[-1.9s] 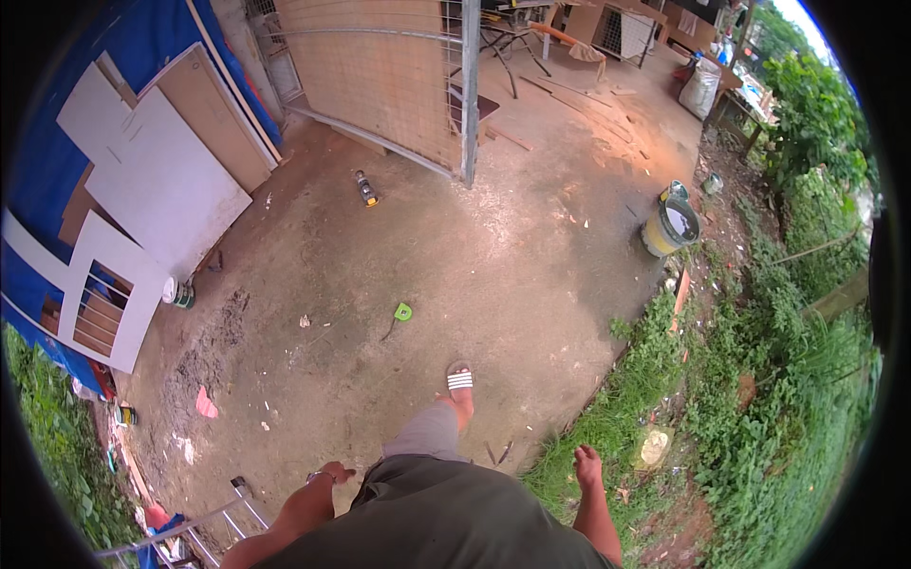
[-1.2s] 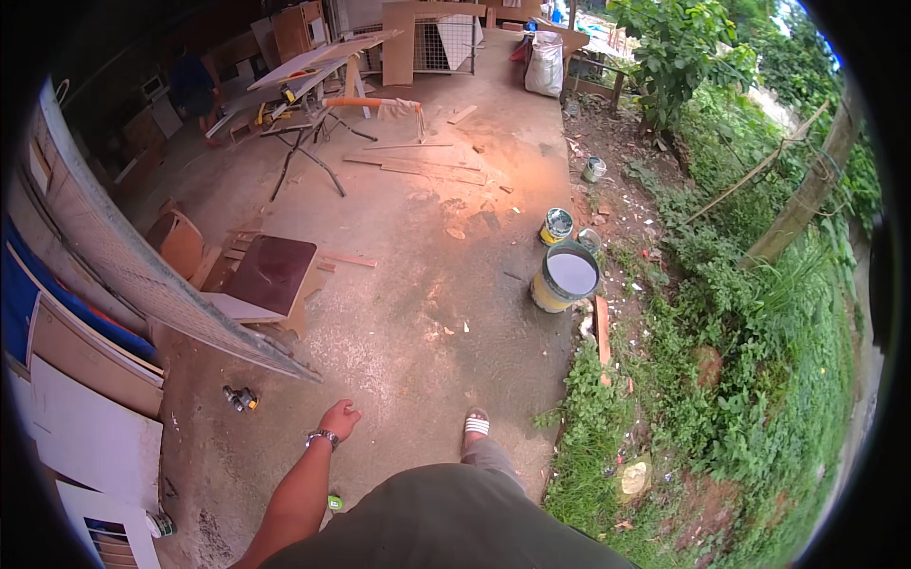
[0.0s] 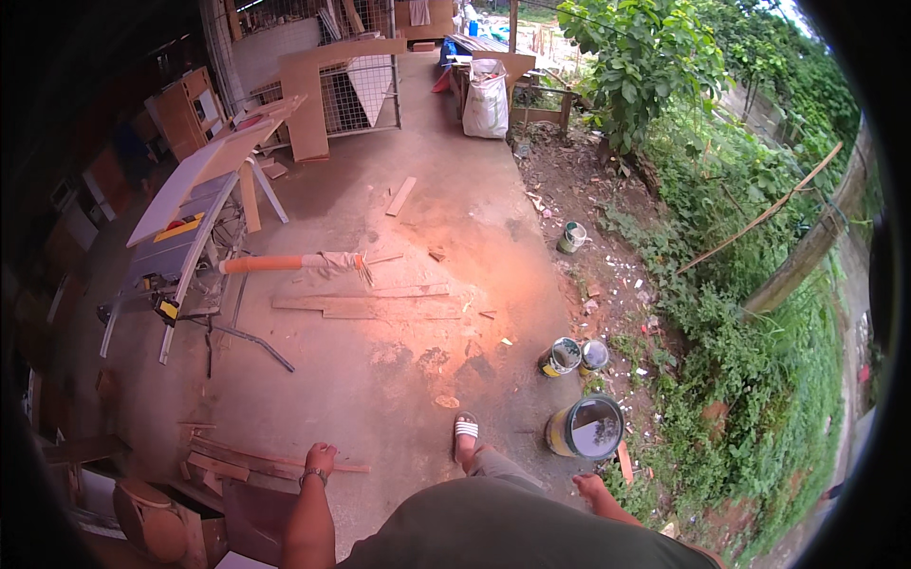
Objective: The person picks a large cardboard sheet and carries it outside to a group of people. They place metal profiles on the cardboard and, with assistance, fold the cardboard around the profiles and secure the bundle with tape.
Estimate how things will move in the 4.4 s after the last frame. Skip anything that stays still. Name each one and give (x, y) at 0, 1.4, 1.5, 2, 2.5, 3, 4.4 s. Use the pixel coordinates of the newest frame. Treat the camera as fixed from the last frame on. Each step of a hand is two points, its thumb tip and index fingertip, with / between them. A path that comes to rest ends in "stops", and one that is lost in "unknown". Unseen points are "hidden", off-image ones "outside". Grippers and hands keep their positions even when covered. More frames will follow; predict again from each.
left hand: (336, 447)/(327, 444) (373, 322)/(366, 330) (396, 305)/(386, 310) (422, 275)/(408, 286) (439, 168)/(432, 176) (422, 161)/(413, 169) (455, 73)/(454, 72)
right hand: (570, 480)/(574, 482) (542, 379)/(546, 384) (543, 344)/(545, 351) (567, 294)/(572, 293) (544, 192)/(546, 199) (525, 182)/(528, 189) (468, 50)/(471, 52)

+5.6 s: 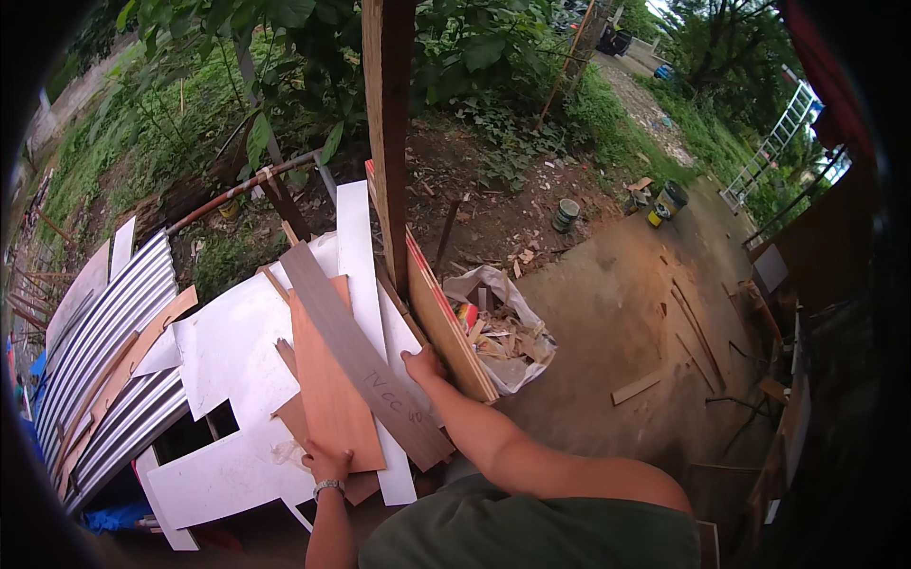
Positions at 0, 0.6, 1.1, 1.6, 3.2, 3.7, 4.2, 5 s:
large brown cardboard sheet: (410, 334) (410, 334) (375, 361) (358, 376) (550, 316) (699, 339) (756, 347) (767, 306)
stack of white and brown board offcuts: (356, 363) (315, 384) (279, 399) (273, 396) (260, 401) (260, 401) (260, 401) hidden
left hand: (349, 454)/(304, 441) (295, 472)/(272, 460) (264, 465)/(241, 463) (327, 411)/(306, 406) (391, 368)/(397, 363) (571, 432)/(554, 384) (552, 431)/(531, 419) (584, 253)/(572, 249)
right hand: (404, 359)/(427, 352) (361, 401)/(373, 386) (387, 393)/(405, 359) (338, 391)/(353, 387) unknown

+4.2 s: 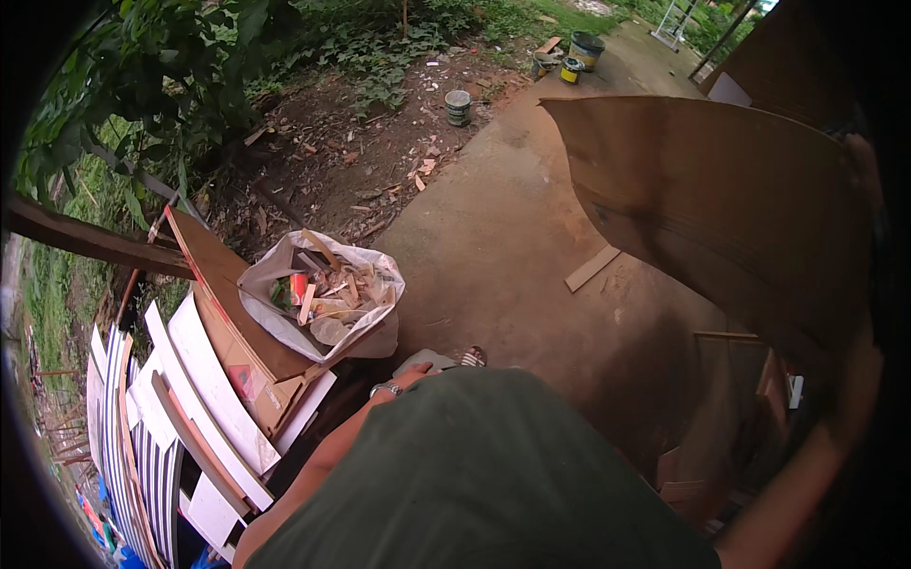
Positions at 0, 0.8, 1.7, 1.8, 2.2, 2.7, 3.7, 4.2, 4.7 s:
large brown cardboard sheet: (705, 206) (702, 169) (680, 57) (678, 52) (673, 37) (672, 23) (672, 15) (666, 8) outside
left hand: (443, 371)/(430, 357) (448, 148)/(437, 148) (513, 107)/(495, 110) (520, 97)/(504, 103) (605, 26)/(595, 27) (588, 46)/(578, 48) (618, 16)/(610, 17) (616, 32)/(612, 35) outside
right hand: (833, 154)/(838, 148) (766, 195)/(771, 200) (736, 83)/(742, 85) (729, 77)/(734, 80) (718, 59)/(719, 60) (708, 43)/(710, 44) (692, 24)/(693, 25) (687, 14)/(688, 15) (677, 2)/(678, 2)

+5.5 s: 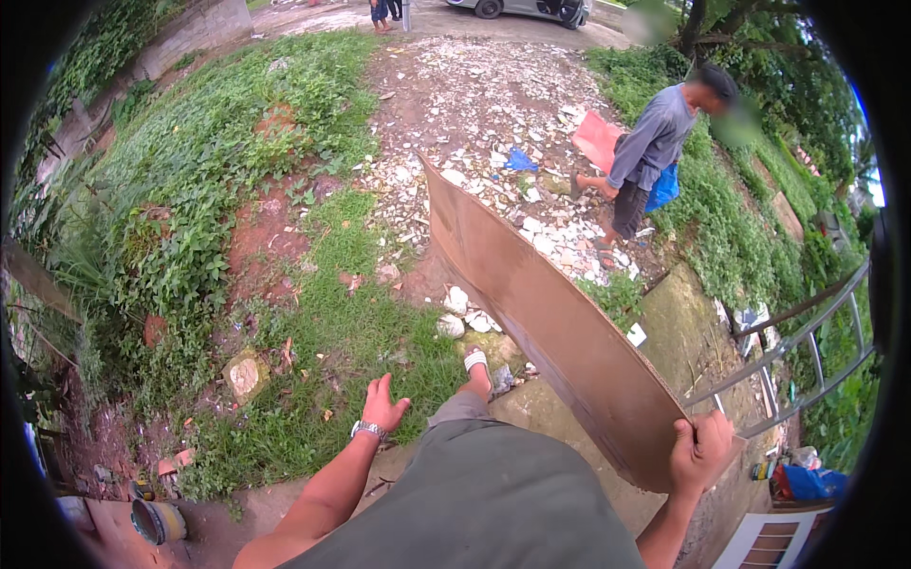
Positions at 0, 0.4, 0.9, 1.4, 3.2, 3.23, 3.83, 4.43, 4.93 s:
large brown cardboard sheet: (562, 327) (506, 210) (529, 131) (502, 74) (464, 15) (464, 14) (446, 0) stops
left hand: (409, 402)/(385, 373) (454, 224)/(441, 177) (453, 152)/(455, 146) (453, 78)/(455, 74) (462, 14)/(460, 13) (461, 13)/(459, 12) outside outside outside
right hand: (676, 420)/(690, 430) (610, 228)/(621, 221) (572, 130)/(570, 121) (550, 87)/(546, 82) (467, 13)/(468, 11) (466, 12)/(467, 10) outside outside outside

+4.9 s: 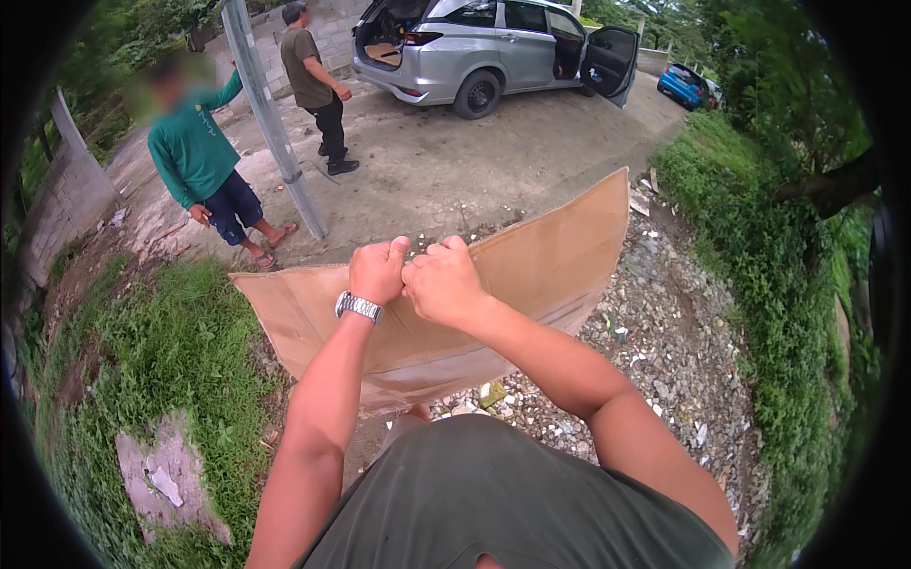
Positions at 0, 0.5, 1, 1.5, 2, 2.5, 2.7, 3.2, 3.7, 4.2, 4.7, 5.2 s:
large brown cardboard sheet: (441, 327) (410, 187) (440, 94) (434, 85) (386, 111) (372, 90) (365, 107) (350, 131) (341, 131) (330, 138) (335, 139) (336, 141)
left hand: (405, 234)/(396, 262) (416, 134)/(405, 131) (344, 199)/(338, 215) (351, 138)/(365, 140) (335, 61)/(337, 62) (377, 86)/(374, 85) (371, 102)/(368, 102) (357, 117)/(354, 119) (365, 112)/(363, 117) (367, 121)/(362, 128) (369, 120)/(365, 129) (375, 125)/(371, 134)
right hand: (407, 286)/(417, 284) (438, 150)/(446, 150) (550, 34)/(553, 35) (601, 5)/(612, 7) (535, 120)/(542, 131) (386, 84)/(379, 69) (378, 104)/(376, 99) (380, 119)/(382, 118) (368, 119)/(374, 122) (367, 130)/(372, 132) (370, 132)/(375, 134) (372, 136)/(378, 138)

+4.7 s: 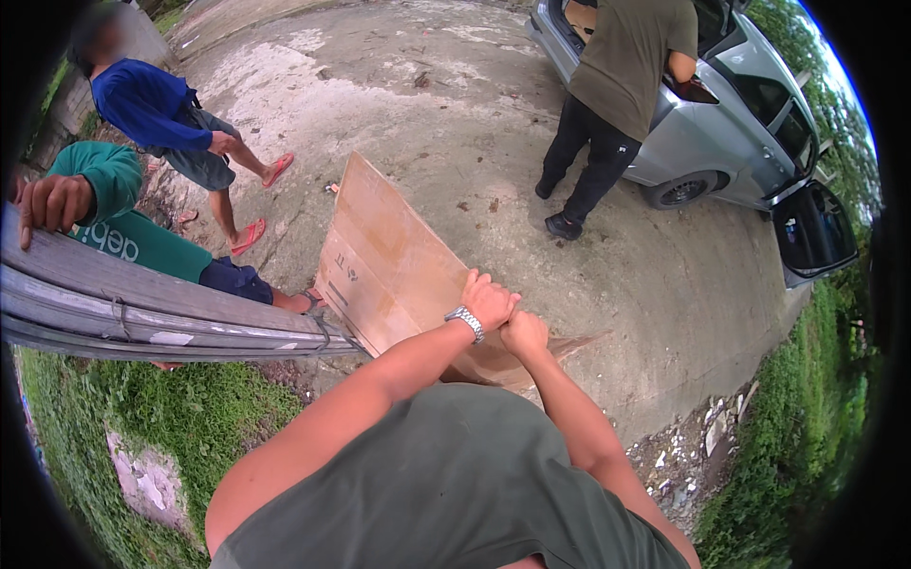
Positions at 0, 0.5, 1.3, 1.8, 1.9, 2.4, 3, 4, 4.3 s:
large brown cardboard sheet: (424, 292) (425, 297) (438, 314) (483, 311) (482, 299) (489, 327) (494, 331) (470, 301) (468, 317)
left hand: (515, 296)/(496, 302) (521, 307)/(502, 315) (520, 346)/(502, 348) (471, 280)/(476, 232) (463, 277)/(476, 219) (484, 312)/(493, 295) (469, 292)/(467, 271) (393, 305)/(385, 297) (396, 339)/(391, 332)
right hand: (501, 321)/(508, 326) (499, 339)/(509, 345) (490, 372)/(498, 378) (542, 377)/(556, 382) (550, 382)/(565, 387) (537, 371)/(546, 366) (594, 389)/(602, 380) (652, 389)/(655, 385) (638, 391)/(642, 389)

